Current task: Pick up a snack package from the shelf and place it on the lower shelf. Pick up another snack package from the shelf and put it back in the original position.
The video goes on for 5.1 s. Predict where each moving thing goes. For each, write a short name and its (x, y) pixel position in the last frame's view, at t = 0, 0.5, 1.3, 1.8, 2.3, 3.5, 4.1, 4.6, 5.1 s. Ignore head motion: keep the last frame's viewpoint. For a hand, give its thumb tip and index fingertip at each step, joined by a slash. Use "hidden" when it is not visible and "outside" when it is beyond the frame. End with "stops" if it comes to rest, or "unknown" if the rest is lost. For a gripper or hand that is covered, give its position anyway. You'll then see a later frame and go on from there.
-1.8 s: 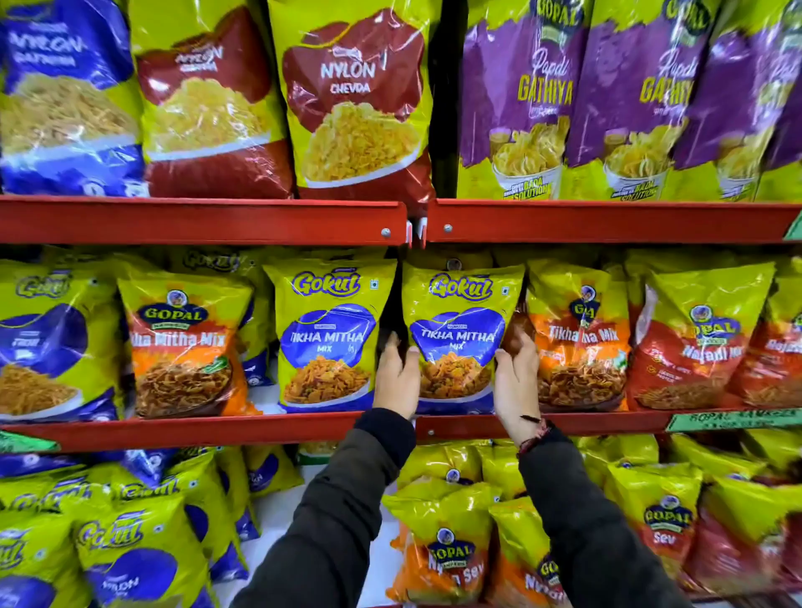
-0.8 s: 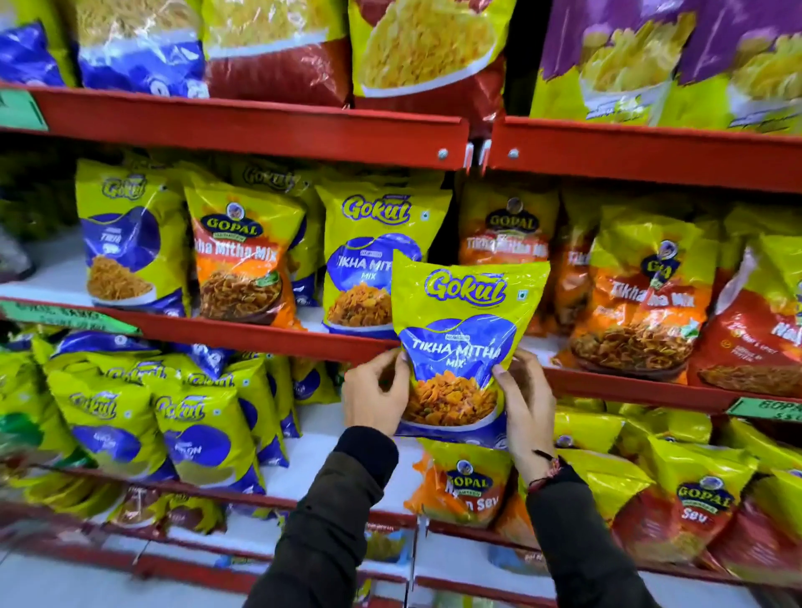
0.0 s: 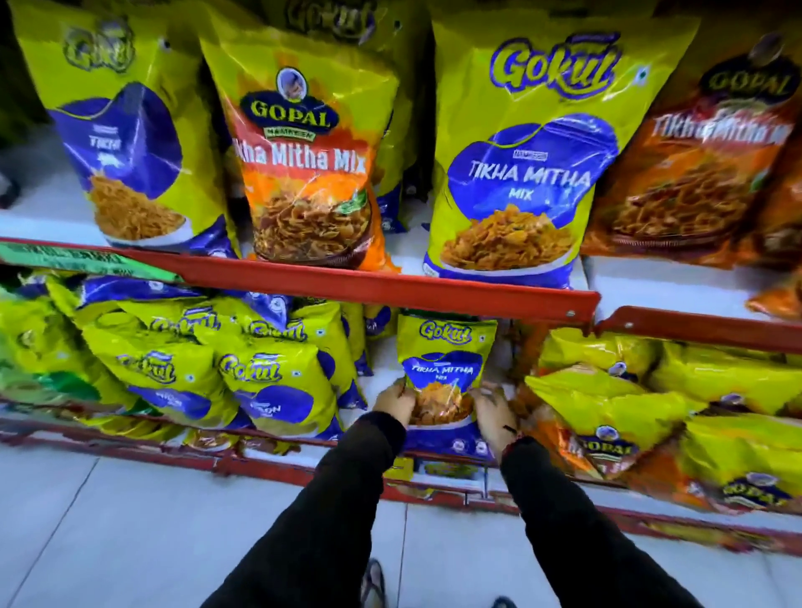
yellow and orange Gopal Tikha Mitha Mix packet: (305, 157) (305, 157) (314, 155) (414, 219) (685, 392) outside (785, 189) (734, 196) (740, 192)
left hand: (410, 395)/(416, 390) (401, 360)/(412, 342) (252, 148)/(265, 159) (334, 158)/(349, 189) (581, 291)/(583, 303) (783, 181)/(771, 233) (723, 67)/(713, 95) (685, 92)/(665, 120) (672, 282)/(687, 252)
right hand: (466, 390)/(471, 390) (466, 360)/(458, 349) (351, 169)/(369, 154) (520, 176)/(496, 195) outside outside outside outside outside

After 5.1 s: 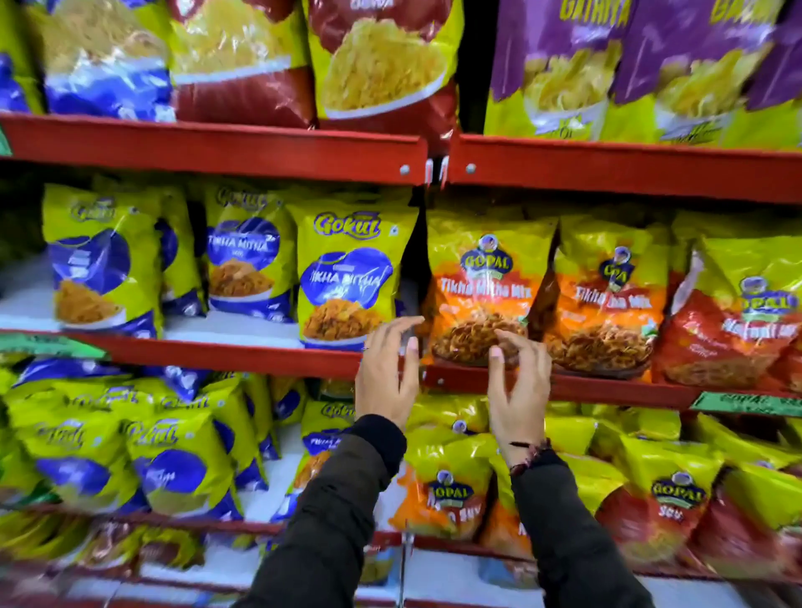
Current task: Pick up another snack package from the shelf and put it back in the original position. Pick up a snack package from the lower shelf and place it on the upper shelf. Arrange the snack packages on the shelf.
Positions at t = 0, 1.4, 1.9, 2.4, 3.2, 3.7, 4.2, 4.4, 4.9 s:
yellow and blue Gokul Tikha Mitha Mix packet: (322, 451) (290, 480) (201, 322) (238, 282) (239, 281) (215, 277) stops
left hand: (410, 338)/(419, 321) (237, 479)/(246, 483) (123, 335)/(145, 338) (177, 292)/(198, 285) (168, 207)/(179, 226) (159, 270)/(157, 241) (192, 290)/(178, 255) (214, 284)/(201, 245) (416, 275)/(418, 242)
right hand: (500, 349)/(498, 335) (317, 494)/(327, 480) (226, 355)/(241, 323) (249, 299)/(269, 280) (280, 219)/(284, 230) (222, 287)/(244, 250) (219, 301)/(238, 264) (252, 292)/(268, 252) (492, 264)/(527, 235)

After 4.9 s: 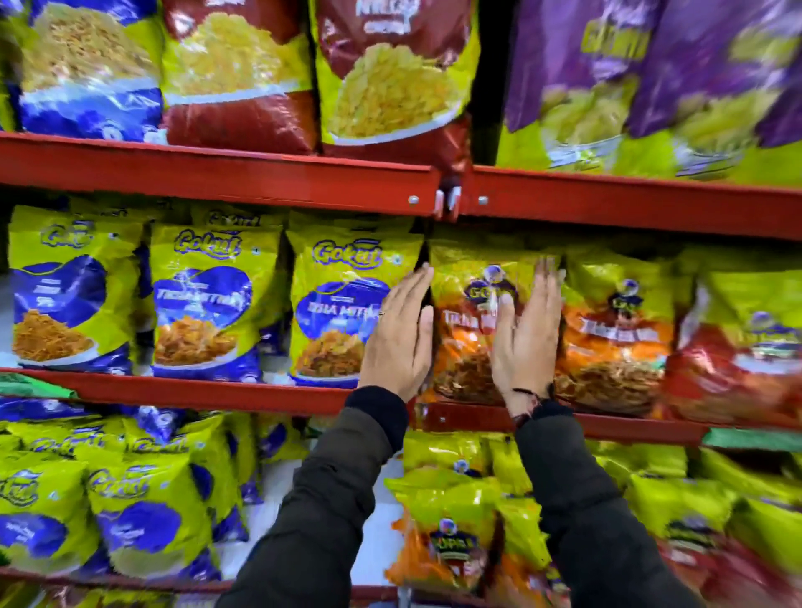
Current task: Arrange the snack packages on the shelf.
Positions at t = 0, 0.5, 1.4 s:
left hand: (428, 306)/(428, 270) (444, 266)/(440, 282) (472, 328)/(455, 291)
right hand: (507, 295)/(541, 264) (551, 285)/(538, 293) (529, 337)/(543, 300)

